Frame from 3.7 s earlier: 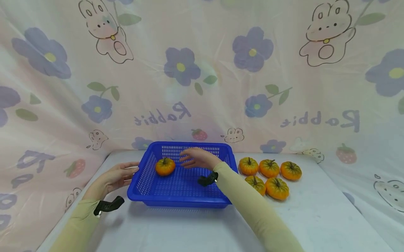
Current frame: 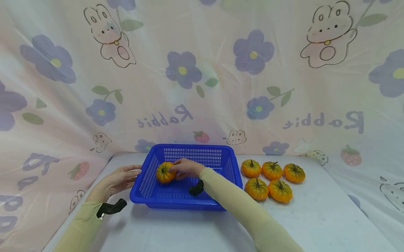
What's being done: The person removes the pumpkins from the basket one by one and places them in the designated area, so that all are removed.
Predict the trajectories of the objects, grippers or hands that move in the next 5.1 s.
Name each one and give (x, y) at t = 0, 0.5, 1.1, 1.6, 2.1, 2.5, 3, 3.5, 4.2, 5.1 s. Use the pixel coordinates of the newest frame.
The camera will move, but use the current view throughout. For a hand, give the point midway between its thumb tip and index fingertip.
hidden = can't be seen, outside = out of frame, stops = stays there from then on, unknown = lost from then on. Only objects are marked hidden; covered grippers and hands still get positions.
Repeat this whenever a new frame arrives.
small orange pumpkin: (166, 173) (169, 166) (176, 152) (186, 152) (203, 160) (218, 166) (247, 163) (275, 169) (301, 180) (306, 189)
right hand: (171, 170) (173, 163) (182, 148) (193, 145) (208, 153) (224, 160) (255, 160) (288, 165) (318, 179) (322, 186)

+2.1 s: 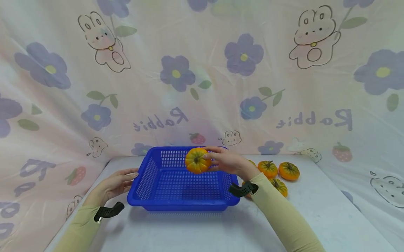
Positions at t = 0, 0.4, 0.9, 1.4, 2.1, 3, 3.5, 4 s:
small orange pumpkin: (198, 160) (213, 166) (241, 162) (269, 167) (295, 178) (300, 186) stops
right hand: (203, 154) (219, 160) (249, 159) (282, 163) (311, 176) (316, 182) (312, 184) (309, 184)

